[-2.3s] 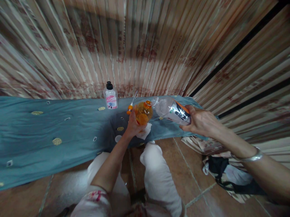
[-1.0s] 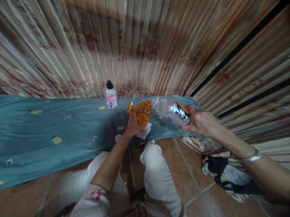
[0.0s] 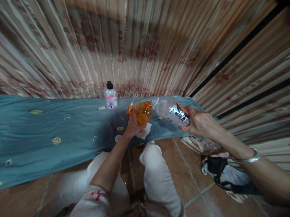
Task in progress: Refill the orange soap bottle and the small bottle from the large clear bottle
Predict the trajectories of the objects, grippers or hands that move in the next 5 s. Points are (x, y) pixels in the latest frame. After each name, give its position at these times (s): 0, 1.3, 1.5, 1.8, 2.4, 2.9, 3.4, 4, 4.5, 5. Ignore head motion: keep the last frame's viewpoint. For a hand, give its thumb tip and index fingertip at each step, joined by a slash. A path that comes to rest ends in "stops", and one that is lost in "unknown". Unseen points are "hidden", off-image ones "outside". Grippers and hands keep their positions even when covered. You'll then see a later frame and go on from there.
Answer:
right hand: (179, 124)/(183, 113) (179, 124)/(179, 102) stops

